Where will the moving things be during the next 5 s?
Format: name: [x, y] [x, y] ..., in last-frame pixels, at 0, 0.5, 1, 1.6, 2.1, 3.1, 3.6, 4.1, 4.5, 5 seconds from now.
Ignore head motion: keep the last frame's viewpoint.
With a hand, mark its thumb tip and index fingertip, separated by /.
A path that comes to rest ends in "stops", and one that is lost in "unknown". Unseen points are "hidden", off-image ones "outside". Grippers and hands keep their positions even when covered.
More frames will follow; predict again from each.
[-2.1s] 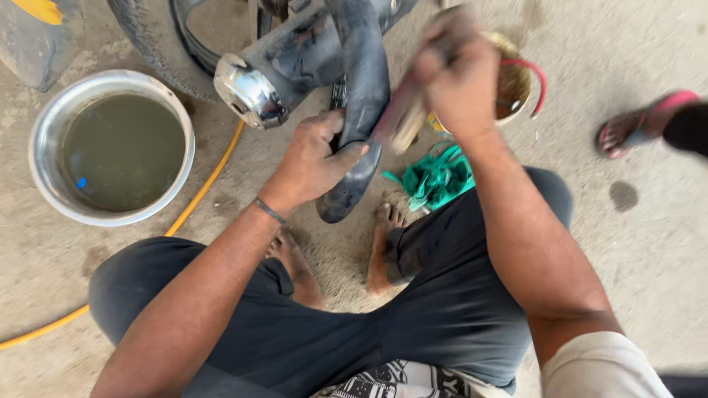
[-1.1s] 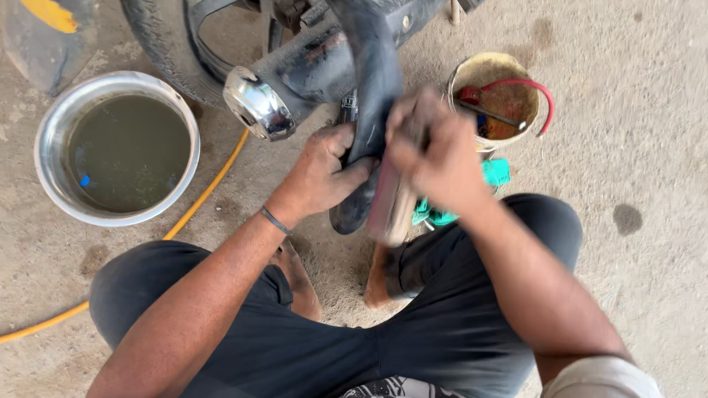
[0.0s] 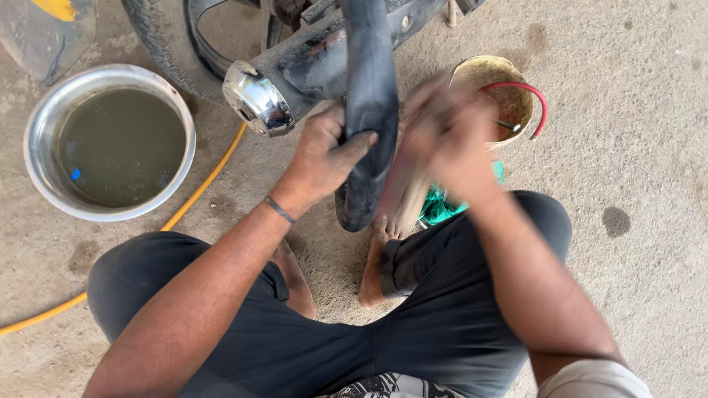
sanding block with red sandpaper: [415, 166] [400, 146] [456, 78] [409, 144] [427, 100] [409, 151] [400, 114] [445, 93] [440, 108] [383, 180]
black rubber inner tube: [372, 102] [373, 100] [380, 103] [378, 101] [380, 101] [381, 98] [366, 86] [372, 96] [376, 100] [382, 78]
left hand: [371, 138]/[363, 137] [376, 142]/[372, 138] [380, 139]/[360, 144] [381, 141]/[363, 144] [376, 144]/[360, 144] [367, 139]/[358, 131] [352, 150]/[358, 133] [357, 149]/[358, 137] stops
right hand: [433, 97]/[435, 95] [421, 99]/[422, 94] [468, 56]/[463, 55] [434, 90]/[441, 95] [445, 70]/[443, 62] [442, 75]/[438, 69] [405, 83]/[411, 71] [452, 71]/[459, 59] [437, 73]/[444, 53] [407, 109]/[412, 99]

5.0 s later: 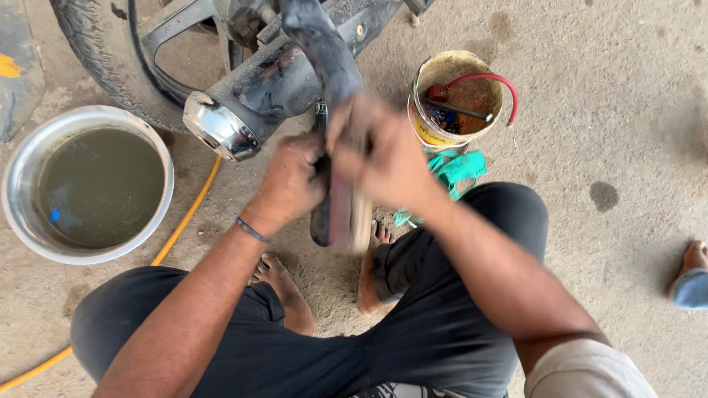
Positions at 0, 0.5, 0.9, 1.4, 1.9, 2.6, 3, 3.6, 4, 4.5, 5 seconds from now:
sanding block with red sandpaper: [352, 186] [396, 93] [397, 93] [366, 177] [359, 149] [356, 174] [359, 167] [387, 143] [374, 191] [379, 127] [385, 116]
black rubber inner tube: [341, 86] [340, 112] [337, 110] [337, 99] [331, 96] [334, 85] [333, 87] [339, 111] [340, 107] [342, 109] [330, 110]
right hand: [364, 114]/[367, 104] [400, 69]/[399, 60] [393, 70]/[391, 64] [384, 99]/[382, 84] [369, 108]/[368, 103] [373, 111]/[369, 99] [370, 125]/[368, 116] [401, 92]/[397, 83] [406, 94]/[402, 87] [397, 89]/[392, 83] [395, 82]/[390, 67]

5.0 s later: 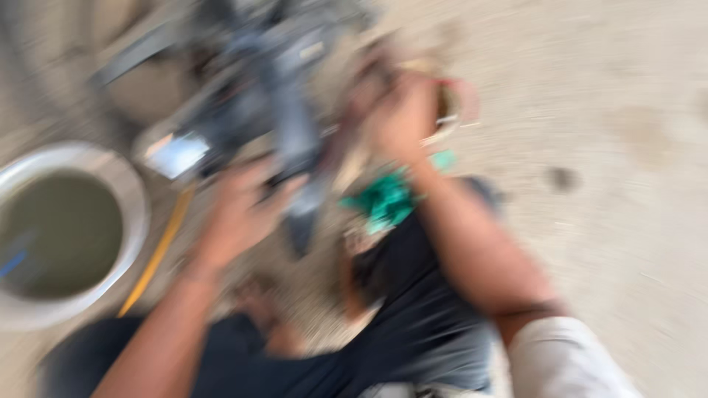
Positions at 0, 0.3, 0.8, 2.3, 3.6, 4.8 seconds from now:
sanding block with red sandpaper: [348, 127] [349, 112] [343, 162] [337, 175] [338, 136] [361, 107]
black rubber inner tube: [292, 127] [288, 125] [288, 129] [297, 113] [305, 118] [313, 120]
left hand: [304, 178]/[301, 169] [289, 185]/[275, 184] [290, 184]/[285, 179] [299, 178]/[294, 171] [303, 178]/[297, 172] [308, 173]/[298, 166]
right hand: [354, 93]/[347, 79] [337, 90]/[333, 73] [335, 112]/[336, 101] [335, 121]/[333, 111] [342, 103]/[341, 98] [353, 81]/[352, 74]

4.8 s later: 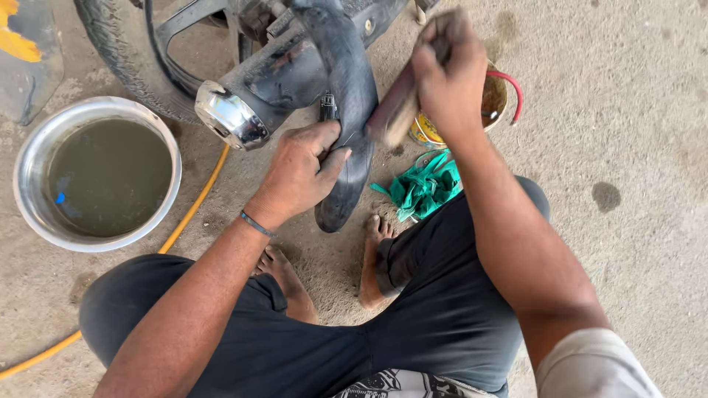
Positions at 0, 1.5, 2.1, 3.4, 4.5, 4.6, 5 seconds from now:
sanding block with red sandpaper: [407, 94] [394, 113] [382, 113] [433, 135] [404, 129] [391, 139] [417, 99]
black rubber inner tube: [355, 102] [352, 100] [344, 98] [389, 60] [354, 113] [349, 108] [346, 109]
left hand: [342, 155]/[334, 147] [340, 152]/[330, 145] [337, 156]/[332, 147] [382, 153]/[388, 118] [364, 165]/[349, 131] [357, 165]/[341, 142] [346, 158]/[331, 155]
right hand: [403, 66]/[403, 59] [403, 69]/[403, 62] [383, 82]/[380, 78] [438, 89]/[435, 95] [390, 92]/[392, 81] [386, 106]/[389, 93] [423, 70]/[420, 64]

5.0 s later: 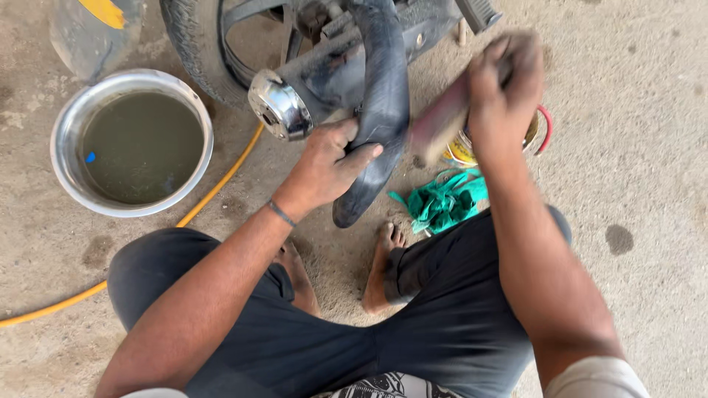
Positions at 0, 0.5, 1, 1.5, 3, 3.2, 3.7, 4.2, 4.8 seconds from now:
sanding block with red sandpaper: [456, 107] [394, 194] [462, 136] [410, 183] [394, 192] [447, 114] [394, 196] [440, 117] [403, 186]
black rubber inner tube: [386, 105] [384, 101] [374, 116] [379, 120] [380, 113] [382, 113] [385, 114] [392, 119] [391, 118]
left hand: [377, 152]/[363, 147] [375, 154]/[365, 149] [369, 162]/[368, 153] [379, 178]/[380, 151] [371, 160]/[368, 148] [373, 160]/[374, 149] [375, 165]/[376, 149] [376, 167]/[379, 151] [377, 170]/[379, 155]
right hand: [467, 81]/[466, 74] [433, 117]/[431, 116] [468, 102]/[475, 101] [436, 130]/[437, 119] [427, 122]/[427, 117] [458, 85]/[456, 81] [434, 112]/[436, 109] [444, 92]/[447, 89] [439, 121]/[435, 117]

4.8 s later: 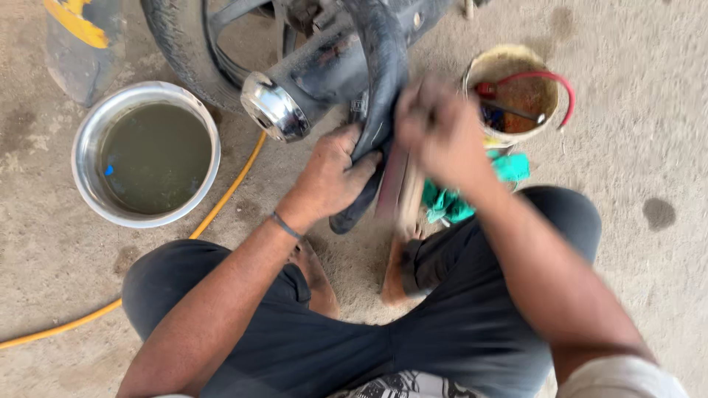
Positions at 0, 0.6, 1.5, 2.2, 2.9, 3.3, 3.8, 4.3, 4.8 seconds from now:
sanding block with red sandpaper: [405, 166] [443, 123] [409, 117] [395, 147] [392, 176] [401, 135] [454, 74] [402, 193] [426, 97]
black rubber inner tube: [384, 94] [383, 96] [375, 89] [375, 74] [385, 72] [381, 77] [388, 91] [394, 74] [384, 89]
left hand: [375, 151]/[375, 136] [370, 150]/[374, 130] [370, 147]/[361, 137] [369, 146]/[368, 127] [367, 148]/[369, 131] [373, 153]/[373, 136] [377, 145]/[373, 119] [375, 139]/[376, 127] [366, 143]/[365, 127]
right hand: [436, 90]/[432, 87] [449, 68]/[448, 56] [419, 83]/[420, 76] [412, 102]/[416, 97] [416, 101]/[417, 90] [424, 97]/[424, 89] [458, 52]/[464, 44] [429, 99]/[427, 91] [427, 66]/[432, 47]

